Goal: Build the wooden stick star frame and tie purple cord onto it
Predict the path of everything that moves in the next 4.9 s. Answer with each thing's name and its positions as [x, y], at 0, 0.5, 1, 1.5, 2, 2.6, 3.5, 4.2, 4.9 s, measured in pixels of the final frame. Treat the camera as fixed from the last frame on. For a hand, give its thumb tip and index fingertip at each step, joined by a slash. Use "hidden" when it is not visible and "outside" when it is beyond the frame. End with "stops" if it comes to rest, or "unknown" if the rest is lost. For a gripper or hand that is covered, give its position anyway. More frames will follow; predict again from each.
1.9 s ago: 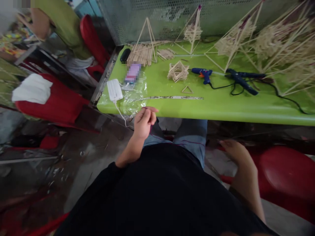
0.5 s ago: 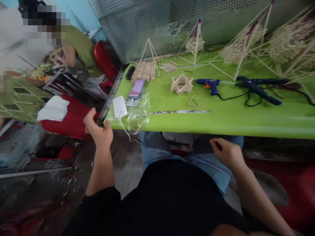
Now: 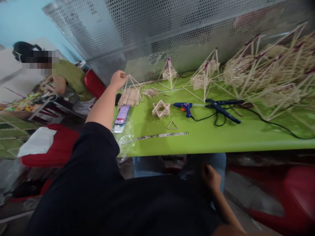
wooden stick pyramid frame: [131, 92] [129, 75] [130, 138] [140, 140] [138, 136] [138, 136] [137, 136] [139, 136] [141, 136]
purple cord: hidden hidden hidden hidden hidden [170, 184] [158, 126] [162, 126] [170, 121]
left hand: [127, 78]/[126, 75] [116, 54]/[113, 51] [120, 124]/[116, 115] [132, 122]/[132, 118] [127, 128]/[124, 116] [154, 178]/[155, 168] [126, 123]/[129, 117] [132, 121]/[134, 118] [131, 123]/[134, 118]
right hand: [200, 165]/[203, 163] [200, 163]/[203, 160] [198, 161]/[202, 157] [203, 162]/[202, 166] [201, 162]/[200, 165] [168, 176]/[167, 173] [130, 117]/[133, 119] [133, 113]/[135, 114] [139, 104]/[138, 104]

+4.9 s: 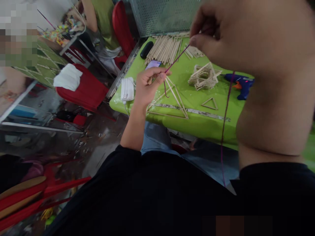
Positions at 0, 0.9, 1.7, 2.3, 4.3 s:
wooden stick pyramid frame: [168, 100] [168, 101] [168, 102] [168, 102] [184, 39]
purple cord: [230, 88] [208, 100] [196, 93] [203, 92] [278, 218]
left hand: [165, 75]/[168, 72] [166, 73]/[167, 72] [165, 73]/[166, 73] [164, 74]/[168, 72] [200, 12]/[180, 23]
right hand: [197, 38]/[190, 41] [183, 34]/[171, 35] [168, 71]/[168, 72] [181, 60]/[180, 64] [282, 216]/[282, 220]

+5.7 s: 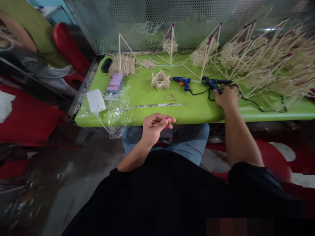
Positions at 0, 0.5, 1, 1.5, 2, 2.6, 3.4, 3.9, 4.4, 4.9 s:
purple cord: [167, 125] [168, 122] [167, 124] [172, 129] [172, 137] [172, 145] [160, 143] [150, 150] [145, 140] [158, 138]
dark blue pipe cutter: [215, 84] [223, 76] [216, 98] [203, 139] [199, 138] [197, 137] [182, 133] [172, 146] [170, 139] [193, 133]
left hand: [169, 118]/[169, 120] [175, 122]/[162, 121] [173, 126]/[154, 97] [173, 131]/[171, 113] [172, 131]/[180, 129] [171, 136]/[175, 135] [154, 130]/[152, 129] [139, 150]/[139, 149] [132, 137]/[130, 136] [154, 132]/[152, 131]
right hand: [216, 90]/[222, 88] [221, 88]/[229, 89] unknown

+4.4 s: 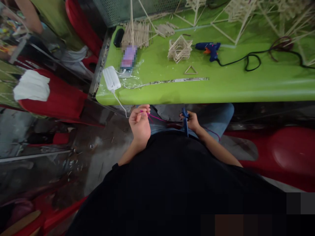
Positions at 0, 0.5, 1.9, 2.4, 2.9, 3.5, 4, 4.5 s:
purple cord: [158, 119] [173, 113] [157, 113] [165, 116] [160, 110] [163, 115] [179, 124] [177, 114]
dark blue pipe cutter: [185, 121] [215, 109] [197, 110] [191, 112] [195, 109] [198, 109] [203, 114] hidden
left hand: [146, 111]/[144, 111] [170, 107]/[167, 106] [139, 107]/[136, 107] [161, 109]/[162, 109] [142, 94]/[142, 100] [125, 104]/[114, 99] [180, 119]/[179, 121] [175, 107]/[174, 110]
right hand: [180, 114]/[180, 110] [186, 112]/[182, 110] [178, 116]/[177, 117] [168, 121]/[166, 117] [173, 118]/[172, 121] [177, 117]/[177, 120] [179, 119]/[182, 124] unknown

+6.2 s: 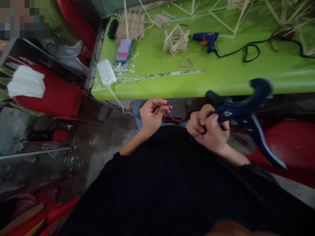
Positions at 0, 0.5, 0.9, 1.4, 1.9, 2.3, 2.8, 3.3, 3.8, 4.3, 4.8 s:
purple cord: [169, 115] [172, 116] [169, 112] [172, 110] [175, 108] [174, 109] [175, 112] [171, 117] [164, 103] [162, 108] [160, 107]
dark blue pipe cutter: [244, 113] [221, 115] [209, 116] [197, 116] [197, 117] [198, 118] [198, 115] [238, 95] [187, 107] [184, 107] [189, 102]
left hand: [169, 104]/[165, 104] [169, 101]/[165, 104] [169, 100]/[165, 102] [171, 101]/[168, 101] [174, 109]/[172, 105] [178, 119]/[166, 105] [179, 117]/[174, 112] [171, 112]/[166, 109] [163, 94]/[160, 94] [144, 85]/[146, 89] [138, 83]/[142, 90]

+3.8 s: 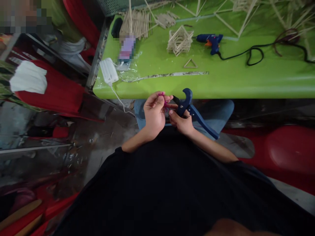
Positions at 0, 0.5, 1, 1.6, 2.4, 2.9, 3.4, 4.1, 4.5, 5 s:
purple cord: [165, 104] [163, 109] [161, 108] [166, 112] [162, 112] [162, 110] [173, 115] [170, 112] [167, 108] [167, 110]
dark blue pipe cutter: [188, 108] [186, 108] [190, 103] [185, 107] [183, 109] [191, 109] [187, 110] [191, 110] [190, 119] [182, 119]
left hand: [165, 95]/[162, 95] [146, 85]/[148, 89] [140, 83]/[145, 90] [141, 86]/[146, 93] [137, 85]/[140, 91] [131, 89]/[136, 95] [171, 115]/[171, 109] [168, 110]/[168, 115] [162, 103]/[165, 108] [163, 104]/[165, 106]
right hand: [169, 109]/[167, 107] [170, 109]/[170, 117] [175, 103]/[171, 105] [169, 112]/[168, 119] [168, 116]/[168, 122] [172, 109]/[174, 118] [169, 112]/[172, 121] [175, 109]/[173, 115] [175, 118]/[172, 125] [169, 118]/[172, 131]

